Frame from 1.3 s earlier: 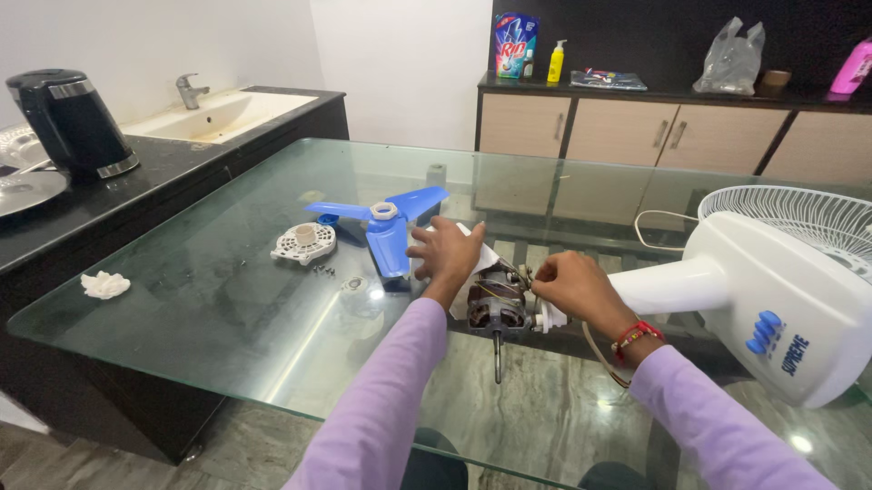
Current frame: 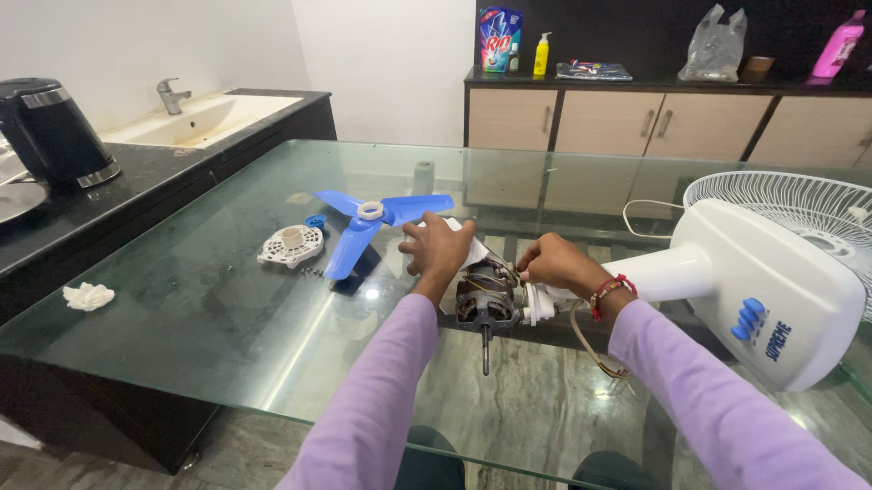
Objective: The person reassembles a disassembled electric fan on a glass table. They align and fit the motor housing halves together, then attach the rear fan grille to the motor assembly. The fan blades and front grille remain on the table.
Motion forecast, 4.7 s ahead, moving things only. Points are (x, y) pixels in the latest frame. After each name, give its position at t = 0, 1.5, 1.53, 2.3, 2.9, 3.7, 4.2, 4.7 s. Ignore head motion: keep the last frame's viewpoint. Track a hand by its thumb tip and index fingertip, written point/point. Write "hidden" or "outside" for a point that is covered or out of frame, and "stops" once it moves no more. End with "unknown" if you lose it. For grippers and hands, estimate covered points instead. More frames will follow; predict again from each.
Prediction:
white fan body with base, stem and motor: (674, 274) (671, 273) (670, 272) (667, 270) (670, 275) (666, 263) (671, 250) (665, 255)
left hand: (472, 226)/(431, 221) (491, 215)/(448, 204) (491, 216)/(448, 205) (493, 215)/(450, 206) (490, 215)/(452, 211) (499, 241)/(450, 205) (496, 255)/(454, 213) (501, 257)/(458, 214)
right hand: (524, 277)/(521, 268) (526, 262)/(529, 264) (525, 257)/(529, 258) (609, 279)/(583, 300) (574, 270)/(544, 283) (575, 260)/(549, 269) (579, 257)/(550, 266) (580, 253)/(553, 265)

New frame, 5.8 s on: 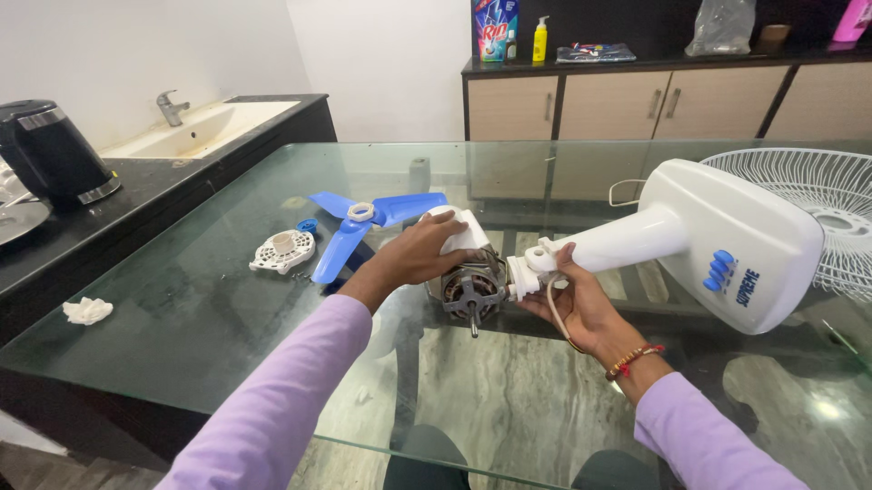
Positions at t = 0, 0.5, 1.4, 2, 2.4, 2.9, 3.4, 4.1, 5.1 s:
left hand: (472, 255)/(462, 228) (472, 256)/(467, 227) (469, 256)/(470, 231) (471, 251)/(472, 228) (470, 251)/(475, 228) (471, 251)/(476, 229) (474, 252)/(480, 234) (471, 249)/(457, 211) (466, 256)/(455, 209)
right hand: (571, 242)/(534, 258) (576, 241)/(539, 254) (543, 253)/(544, 260) (546, 261)/(552, 304) (512, 309)/(511, 250) (543, 290)/(506, 254) (546, 275)/(509, 247) (541, 284)/(518, 252) (543, 278)/(516, 250)

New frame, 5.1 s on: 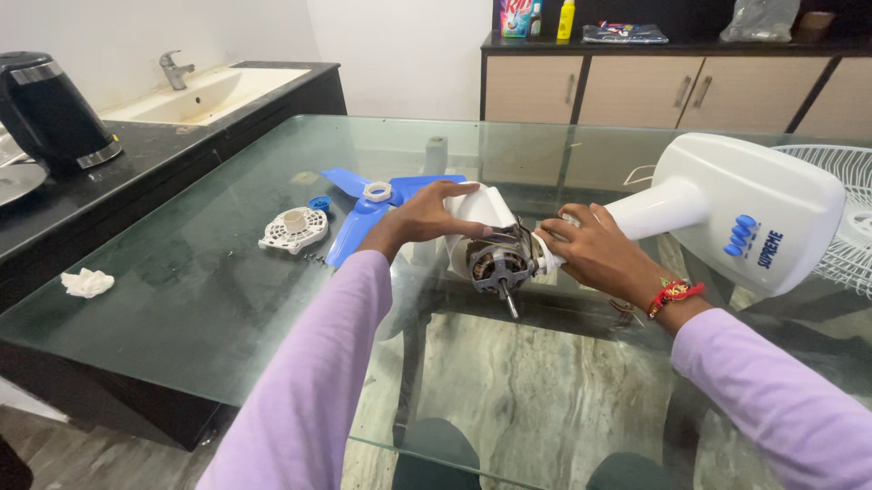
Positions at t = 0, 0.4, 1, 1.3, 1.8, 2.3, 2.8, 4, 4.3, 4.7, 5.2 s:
white fan body with base, stem and motor: (670, 207) (664, 195) (668, 210) (674, 212) (674, 212) (670, 211) (677, 212) (676, 221) stops
white cylindrical motor cover: (478, 219) (481, 220) (482, 218) (484, 218) (486, 218) (485, 216) (489, 218) (483, 206) (476, 200) (474, 203) (470, 193)
left hand: (485, 236)/(474, 187) (486, 238)/(476, 195) (493, 242)/(479, 193) (491, 241)/(480, 191) (491, 242)/(480, 194) (491, 246)/(484, 195) (511, 248)/(488, 185) (504, 235)/(475, 180) (498, 220)/(470, 177) (504, 211)/(474, 175) (465, 176)/(449, 167)
right hand: (562, 261)/(537, 231) (563, 254)/(540, 221) (559, 260)/(532, 234) (562, 263)/(529, 224) (569, 262)/(529, 227) (566, 260)/(522, 227) (528, 230)/(529, 229) (523, 238)/(532, 236) (526, 242)/(534, 241) (531, 251)/(536, 248) (538, 260)/(537, 254)

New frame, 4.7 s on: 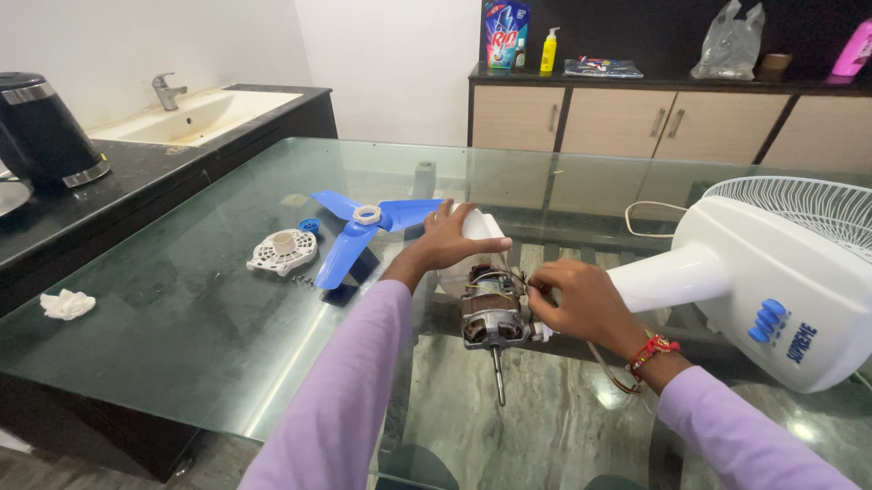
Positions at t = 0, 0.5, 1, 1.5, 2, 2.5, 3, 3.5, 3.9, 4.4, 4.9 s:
left hand: (504, 249)/(472, 209) (466, 215)/(448, 203) (462, 280)/(457, 298) (454, 282)/(451, 301) (452, 285)/(447, 302) (451, 285)/(449, 302) (449, 284)/(448, 301) (446, 283)/(447, 302) (446, 284)/(444, 306) stops
right hand: (534, 293)/(538, 290) (541, 304)/(540, 297) (542, 301)/(540, 298) (538, 321)/(547, 307) (542, 316)/(539, 305) (542, 317)/(535, 303) (537, 307)/(536, 301) (540, 303)/(533, 298) (530, 299)/(525, 294) (522, 300)/(526, 293) (525, 307)/(525, 288)

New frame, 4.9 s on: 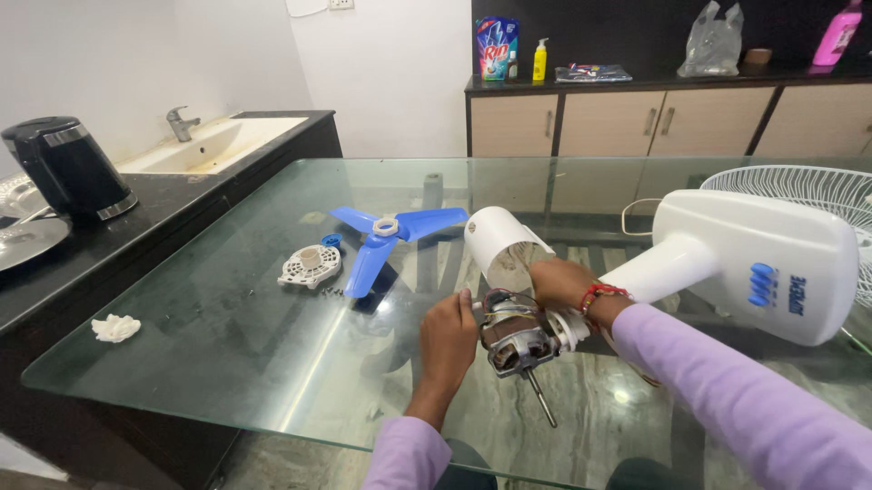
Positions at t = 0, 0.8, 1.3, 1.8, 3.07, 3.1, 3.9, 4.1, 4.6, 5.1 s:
white fan body with base, stem and motor: (677, 263) (677, 276) (683, 268) (686, 260) (701, 251) stops
white cylindrical motor cover: (505, 245) (505, 245) (505, 245) (505, 245) (498, 254) (499, 253) (506, 264) (511, 262) (521, 261) (521, 264)
left hand: (464, 291)/(468, 310) (468, 289)/(468, 310) (472, 284)/(474, 306) (485, 270)/(483, 289) (514, 256)/(492, 212) (516, 255)/(494, 213) (517, 262)/(499, 231) (520, 258)/(497, 228) (540, 273)/(510, 228) (543, 278)/(510, 231)
right hand: (541, 306)/(539, 288) (609, 339)/(627, 384) (591, 306)/(561, 321) (565, 294)/(559, 302) (576, 285)/(577, 288) stops

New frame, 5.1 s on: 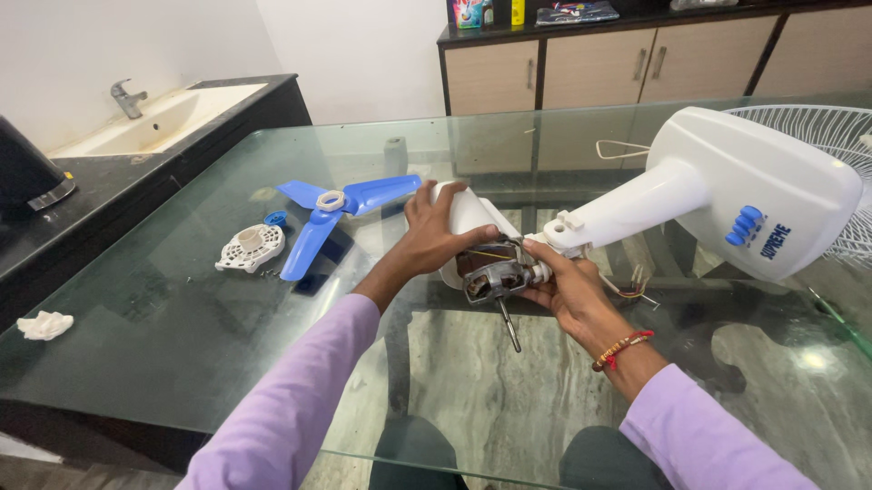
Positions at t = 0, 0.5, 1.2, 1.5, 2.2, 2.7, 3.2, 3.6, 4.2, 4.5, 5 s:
white cylindrical motor cover: (467, 223) (472, 219) (470, 223) (472, 225) (471, 224) (474, 225) (478, 227) (485, 233) (483, 234) stops
left hand: (495, 236)/(462, 187) (497, 230)/(470, 187) (489, 229)/(465, 189) (490, 231)/(468, 191) (485, 227)/(464, 189) (489, 234)/(472, 192) (489, 234)/(472, 191) (496, 243)/(476, 200) (449, 219)/(449, 192) (452, 242)/(433, 204) (477, 275)/(431, 196)
right hand: (531, 246)/(530, 248) (532, 243)/(529, 245) (530, 246)/(526, 248) (532, 245)/(531, 245) (533, 248)/(538, 241) (535, 244)/(538, 237) stops

